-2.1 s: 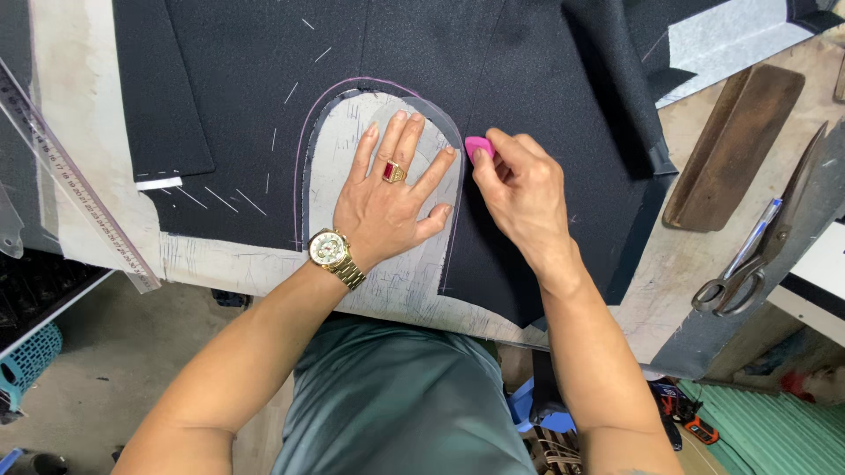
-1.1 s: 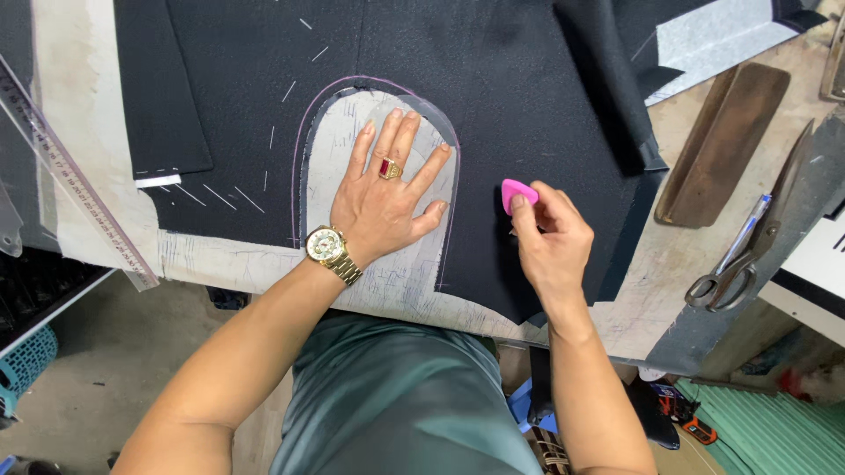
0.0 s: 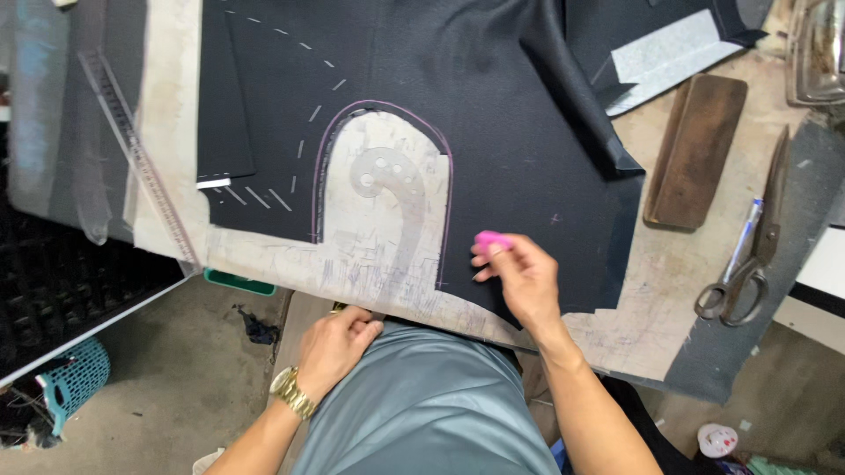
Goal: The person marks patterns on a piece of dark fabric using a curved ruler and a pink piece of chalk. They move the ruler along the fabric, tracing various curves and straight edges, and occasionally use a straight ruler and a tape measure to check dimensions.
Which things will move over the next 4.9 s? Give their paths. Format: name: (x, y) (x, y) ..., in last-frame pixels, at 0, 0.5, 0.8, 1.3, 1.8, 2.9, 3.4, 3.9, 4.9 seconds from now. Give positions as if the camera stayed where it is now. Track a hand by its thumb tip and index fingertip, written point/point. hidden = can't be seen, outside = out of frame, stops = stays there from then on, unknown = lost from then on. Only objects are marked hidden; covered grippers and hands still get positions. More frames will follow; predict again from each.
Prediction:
pink tailor's chalk: (492, 241) (471, 253) (545, 271) (576, 289) (564, 293) (468, 201) (473, 215) stops
translucent French curve ruler: (403, 205) (512, 197) (569, 209) (567, 242) (552, 239) (427, 139) (436, 149) (438, 151) (440, 155)
clear straight ruler: (140, 161) (140, 161) (122, 149) (162, 170) (194, 128) (181, 140) stops
left hand: (378, 325)/(368, 324) (284, 241)/(290, 268) (189, 220)/(171, 211) (187, 222)/(168, 220) (185, 187)/(176, 168) (388, 158)/(394, 126) (406, 168)/(412, 133) (411, 169)/(419, 135) (417, 168)/(432, 141)
right hand: (491, 246)/(481, 238) (468, 260)/(461, 252) (542, 275)/(536, 274) (573, 294)/(566, 288) (559, 298)/(555, 294) (462, 201)/(467, 202) (466, 212)/(473, 216) stops

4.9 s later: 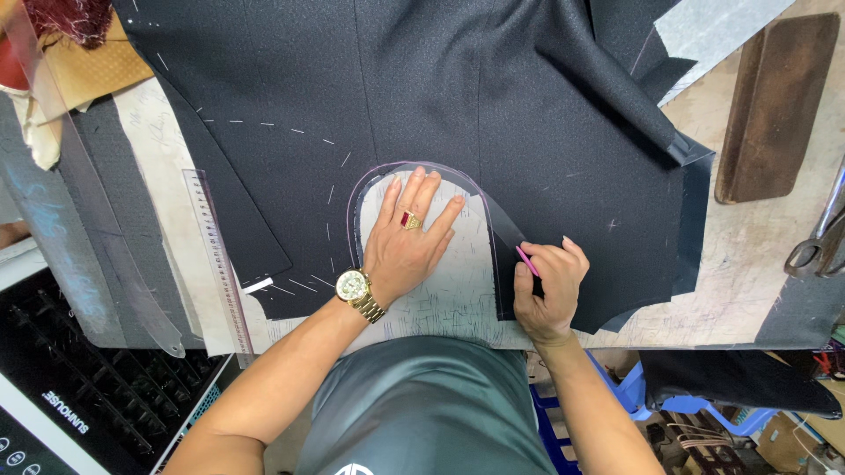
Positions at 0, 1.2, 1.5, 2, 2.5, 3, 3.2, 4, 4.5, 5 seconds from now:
pink tailor's chalk: (527, 260) (530, 260) (529, 259) (549, 192) (446, 162) (448, 164) (485, 175) (521, 215) (511, 246) (514, 241)
translucent French curve ruler: (473, 195) (477, 196) (477, 196) (476, 199) (468, 204) (468, 205) (472, 199) (473, 194) (458, 191) (460, 181)
left hand: (453, 223)/(463, 196) (458, 226)/(471, 199) (457, 226)/(471, 199) (455, 226)/(469, 199) (455, 228)/(464, 202) (457, 228)/(465, 202) (456, 228)/(467, 201) (454, 225)/(459, 196) (389, 225)/(388, 196) (396, 218)/(381, 188)
right hand: (520, 256)/(524, 259) (520, 259)/(524, 258) (522, 256)/(524, 256) (543, 196)/(540, 188) (448, 166)/(446, 151) (452, 169)/(447, 157) (485, 181)/(484, 166) (521, 218)/(522, 213) (509, 247)/(510, 245) (510, 247)/(512, 245)

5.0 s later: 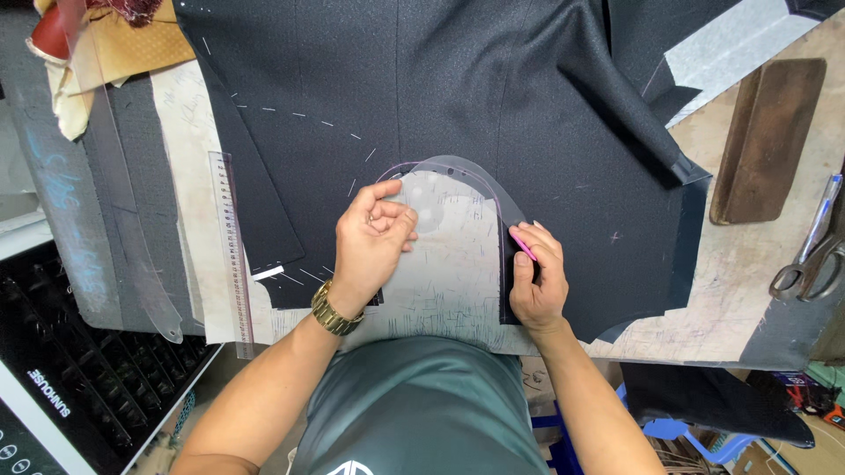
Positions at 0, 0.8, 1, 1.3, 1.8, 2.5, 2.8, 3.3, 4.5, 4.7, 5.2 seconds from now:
pink tailor's chalk: (523, 244) (513, 227) (505, 225) (503, 225) (503, 228) (507, 200) (468, 130) (404, 158) (464, 152) (489, 153) (516, 170)
translucent French curve ruler: (475, 183) (472, 185) (468, 185) (468, 184) (466, 185) (461, 185) (462, 184) (433, 181) (466, 188) (468, 187) (477, 193)
left hand: (411, 215)/(399, 185) (442, 222)/(427, 183) (447, 227)/(438, 190) (449, 227)/(440, 190) (448, 225)/(441, 189) (454, 222)/(450, 188) (453, 221)/(450, 188) (455, 222)/(450, 189) (454, 222)/(451, 188) (455, 221)/(452, 188) (458, 221)/(465, 192)
right hand: (519, 249)/(521, 248) (508, 231)/(512, 227) (502, 229)/(507, 225) (497, 231)/(503, 228) (495, 232)/(501, 229) (509, 208)/(511, 207) (467, 138)/(467, 126) (406, 161)/(401, 151) (465, 155)/(461, 145) (492, 158)/(491, 147) (519, 173)/(520, 166)

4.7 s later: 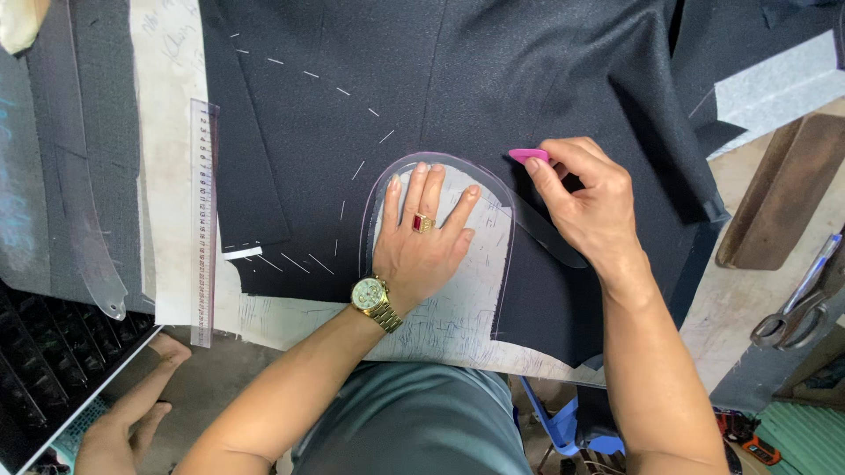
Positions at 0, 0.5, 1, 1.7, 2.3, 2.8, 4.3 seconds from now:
pink tailor's chalk: (528, 156) (550, 179) (547, 179) (543, 177) (539, 168) (535, 165) (481, 159)
left hand: (471, 224)/(476, 187) (475, 224)/(491, 194) (475, 223)/(494, 198) (475, 223)/(493, 195) (473, 223)/(490, 193) stops
right hand: (530, 162)/(532, 149) (553, 183)/(556, 175) (551, 181)/(554, 172) (546, 180)/(551, 171) (543, 170)/(546, 162) (540, 167)/(541, 159) (487, 165)/(481, 157)

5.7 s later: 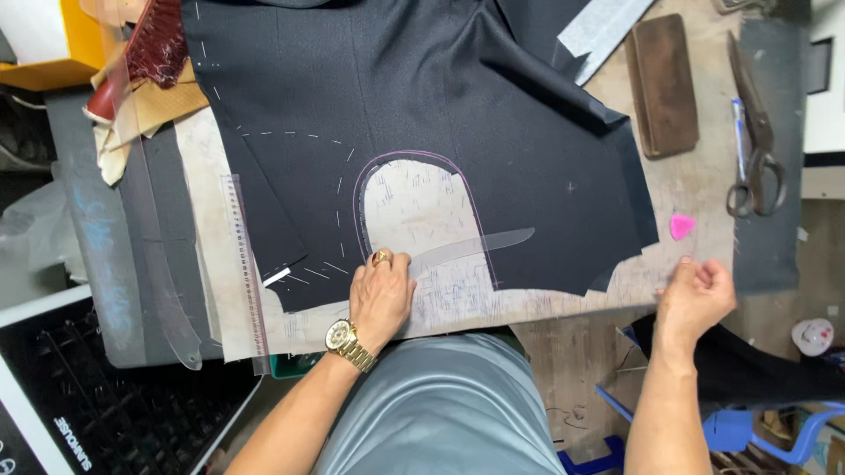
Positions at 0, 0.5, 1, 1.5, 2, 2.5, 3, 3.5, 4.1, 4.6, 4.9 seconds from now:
translucent French curve ruler: (442, 253) (455, 299) (178, 222) (189, 267) stops
clear straight ruler: (246, 273) (246, 273) (246, 273) (243, 261) (238, 281) (242, 284) (335, 265) (422, 213) (416, 216) (411, 202) (444, 232)
left hand: (412, 278)/(403, 269) (395, 314)/(393, 303) (176, 277)/(157, 272) (266, 335)/(250, 324) (274, 354)/(246, 338) (277, 353)/(252, 331) (351, 347)/(330, 320) (427, 299)/(417, 272) (424, 291)/(412, 263) (424, 294)/(413, 266) (439, 307)/(432, 277)
right hand: (685, 260)/(697, 259) (628, 334)/(641, 323) (646, 311)/(662, 304) (636, 264)/(642, 255) (567, 256)/(579, 243) (568, 253)/(579, 243) (569, 253)/(577, 241) stops

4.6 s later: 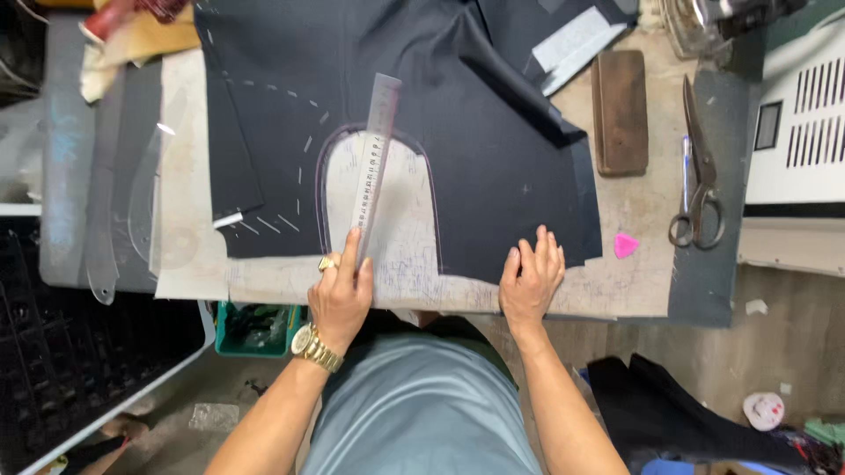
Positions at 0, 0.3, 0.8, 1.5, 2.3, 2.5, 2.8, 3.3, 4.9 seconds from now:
clear straight ruler: (372, 165) (400, 201) (342, 175) (163, 186) (166, 204) (166, 204) (166, 204) (166, 204) hidden
dark fabric garment piece: (403, 98) (403, 98) (403, 98) (403, 98) (444, 40) (502, 91) (475, 97) (227, 460) (353, 215)
left hand: (369, 256)/(362, 223) (382, 272)/(379, 239) (342, 261)/(324, 224) (239, 166)/(204, 152) (464, 189)/(424, 151) (476, 214)/(460, 217) (218, 233)/(210, 212) outside (111, 51)/(87, 26)
right hand: (515, 246)/(522, 240) (516, 248)/(522, 241) (516, 247)/(524, 241) (495, 236)/(504, 226) unknown

